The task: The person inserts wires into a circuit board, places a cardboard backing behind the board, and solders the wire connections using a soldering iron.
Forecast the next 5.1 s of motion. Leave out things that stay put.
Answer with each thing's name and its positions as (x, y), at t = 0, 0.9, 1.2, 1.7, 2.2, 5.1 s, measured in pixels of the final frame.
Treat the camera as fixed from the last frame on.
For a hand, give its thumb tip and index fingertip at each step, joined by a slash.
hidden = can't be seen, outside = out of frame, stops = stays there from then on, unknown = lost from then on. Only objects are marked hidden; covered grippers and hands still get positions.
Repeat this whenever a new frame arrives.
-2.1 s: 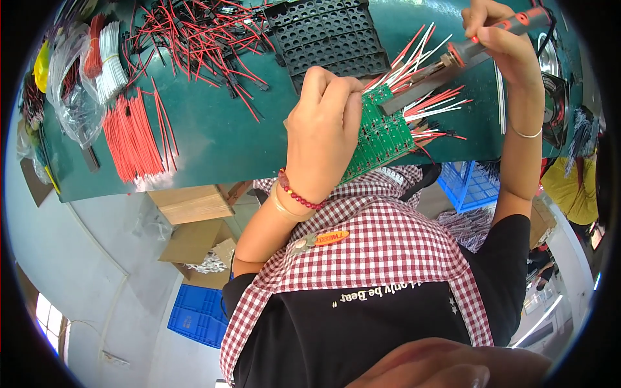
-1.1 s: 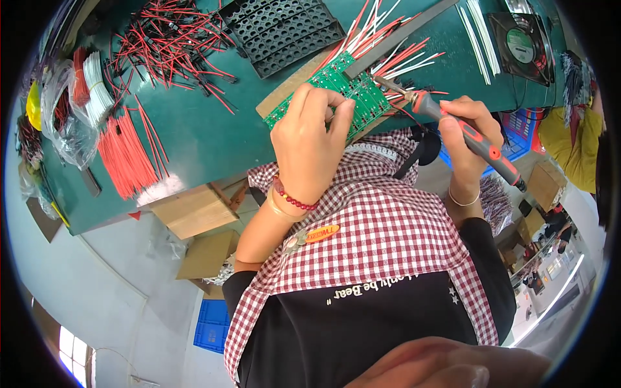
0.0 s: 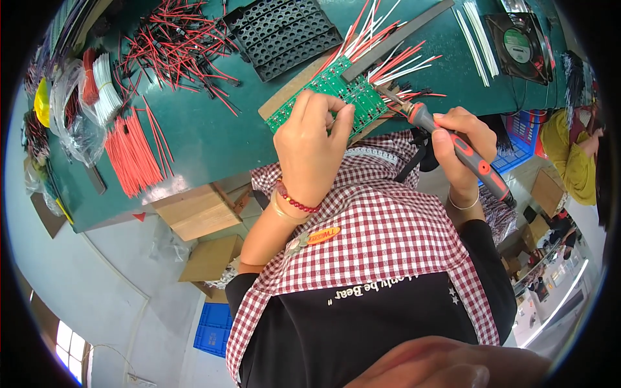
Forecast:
grey and red soldering iron: (441, 135) (441, 142) (454, 134) (434, 141) (496, 134) (531, 112)
thin silver solder wire: (355, 101) (367, 104) (374, 117) (390, 147) (379, 143) (348, 158)
left hand: (346, 110)/(336, 113) (359, 111)/(348, 114) (353, 107)/(343, 109) (376, 144)/(363, 141) (291, 168)/(285, 170) (249, 165)/(248, 153)
right hand: (435, 129)/(439, 117) (434, 136)/(438, 127) (450, 129)/(454, 119) (402, 149)/(417, 127) (478, 113)/(489, 112) (515, 93)/(526, 96)

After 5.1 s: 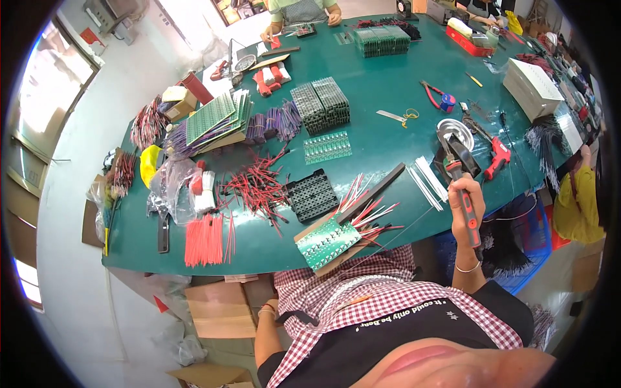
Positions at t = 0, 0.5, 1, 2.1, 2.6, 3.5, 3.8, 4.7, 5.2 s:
grey and red soldering iron: (462, 192) (413, 232) (345, 258) (354, 260) (380, 269) (443, 220) (426, 225) (416, 244) (425, 237)
thin silver solder wire: (374, 255) (321, 285) (323, 255) (324, 264) (344, 269) (357, 253) stops
left hand: (286, 311)/(286, 300) (282, 293)/(283, 293) (320, 257)/(321, 258) (312, 264)/(307, 266) (328, 274)/(324, 277) (349, 265)/(342, 263) stops
right hand: (451, 189)/(455, 186) (400, 228)/(403, 222) (331, 256)/(332, 247) (338, 265)/(337, 256) (360, 274)/(359, 264) (437, 217)/(434, 212) (418, 225)/(415, 217) (409, 244)/(407, 234) (418, 237)/(415, 226)

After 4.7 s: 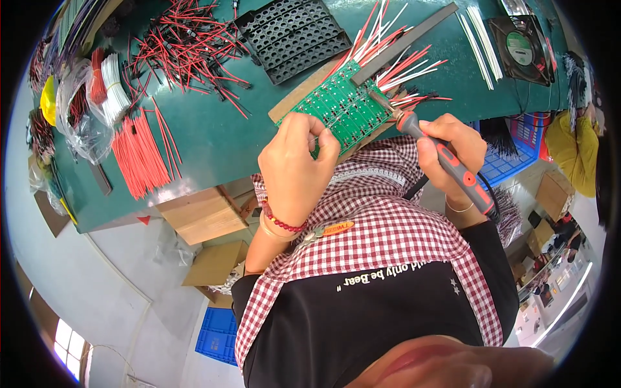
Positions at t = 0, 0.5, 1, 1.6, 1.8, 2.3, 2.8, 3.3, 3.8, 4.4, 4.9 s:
grey and red soldering iron: (432, 145) (447, 144) (442, 138) (450, 132) (451, 132) (461, 137) (440, 141) (433, 151) (441, 154) (438, 160) (449, 157)
thin silver solder wire: (339, 117) (340, 122) (340, 116) (344, 121) (346, 120) (348, 126) (338, 120) (342, 118) (348, 120) (357, 119) (345, 120)
left hand: (322, 134)/(316, 134) (323, 136)/(317, 139) (323, 129)/(317, 132) (328, 133)/(323, 136) (334, 132)/(327, 133) (336, 137)/(329, 140) (322, 134)/(317, 137) (327, 132)/(321, 134) (335, 132)/(328, 135) (346, 131)/(341, 133) (333, 130)/(329, 128)
right hand: (421, 139)/(424, 127) (436, 137)/(440, 124) (429, 130)/(432, 117) (439, 125)/(439, 113) (440, 125)/(440, 112) (454, 132)/(453, 118) (427, 136)/(427, 123) (421, 146)/(424, 133) (428, 149)/(433, 134) (428, 157)/(430, 140) (438, 155)/(442, 138)

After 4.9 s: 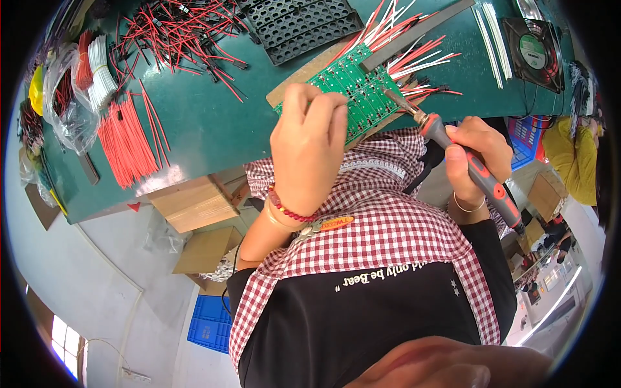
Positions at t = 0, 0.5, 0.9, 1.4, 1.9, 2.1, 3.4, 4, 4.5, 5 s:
grey and red soldering iron: (456, 151) (430, 156) (438, 156) (441, 150) (451, 157) (442, 158) (429, 166) (431, 158) (432, 166) (411, 147)
thin silver solder wire: (355, 100) (351, 101) (354, 100) (360, 102) (350, 107) (351, 105) (346, 101) (349, 104) (364, 131) (381, 166)
left hand: (342, 109)/(338, 106) (337, 111)/(332, 110) (342, 111)/(334, 110) (347, 108)/(343, 108) (332, 114)/(332, 109) (336, 121)/(333, 108) (333, 113)/(329, 94) (338, 113)/(335, 94) (343, 112)/(342, 97) (376, 166)/(361, 141)
right hand: (445, 148)/(451, 131) (418, 149)/(423, 133) (425, 152)/(433, 137) (429, 146)/(434, 130) (439, 155)/(446, 137) (430, 152)/(436, 137) (416, 160)/(425, 144) (419, 156)/(423, 138) (421, 161)/(427, 143) (382, 173)/(385, 171)

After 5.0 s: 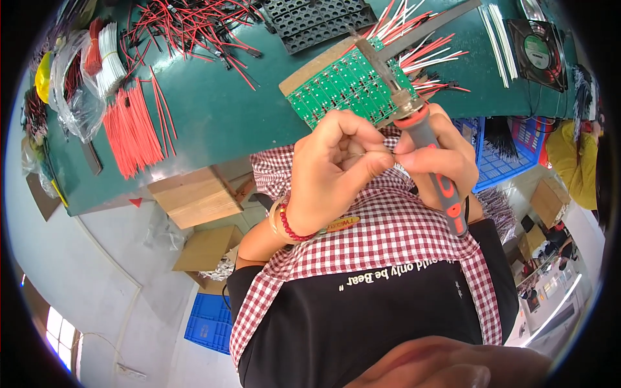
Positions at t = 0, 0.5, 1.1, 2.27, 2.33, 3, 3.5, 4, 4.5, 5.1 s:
grey and red soldering iron: (422, 136) (441, 148) (426, 151) (434, 156) (435, 157) (425, 155) (408, 168) (422, 160) (430, 167) (411, 160)
thin silver solder wire: (392, 153) (325, 114) (337, 106) (348, 110) (349, 110) (335, 109) (339, 109) (342, 112) (348, 115) (328, 113)
left hand: (387, 155)/(373, 128) (303, 127)/(296, 134) (317, 122)/(310, 131) (332, 124)/(324, 130) (334, 124)/(326, 131) (318, 127)/(311, 132) (327, 120)/(322, 122) (329, 126)/(325, 126) (333, 123)/(331, 123) (313, 125)/(304, 128)
right hand: (393, 162)/(397, 155) (430, 159)/(428, 127) (412, 150)/(417, 133) (425, 155)/(425, 138) (425, 157)/(424, 140) (414, 152)/(417, 135) (396, 162)/(399, 146) (411, 160)/(414, 143) (417, 166)/(421, 148) (400, 157)/(402, 143)

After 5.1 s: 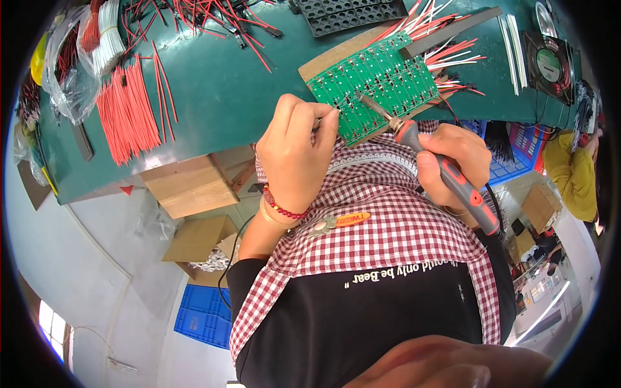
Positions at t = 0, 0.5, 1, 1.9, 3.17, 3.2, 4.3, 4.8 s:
grey and red soldering iron: (431, 157) (423, 165) (431, 170) (434, 167) (417, 170) (416, 170) (426, 171) (425, 169)
thin silver solder wire: (346, 103) (352, 103) (356, 109) (361, 112) (346, 109) (346, 109) (346, 112) (352, 114)
left hand: (330, 114)/(321, 116) (340, 112)/(333, 114) (341, 120)/(335, 119) (346, 119)/(341, 120) (339, 117)/(324, 121) (339, 117)/(325, 121) (332, 123)/(320, 127) (338, 118)/(333, 120)
right hand: (418, 154)/(424, 140) (410, 160)/(417, 148) (419, 164)/(426, 150) (420, 164)/(426, 149) (404, 163)/(411, 150) (403, 164)/(410, 150) (413, 167)/(418, 153) (412, 165)/(416, 151)

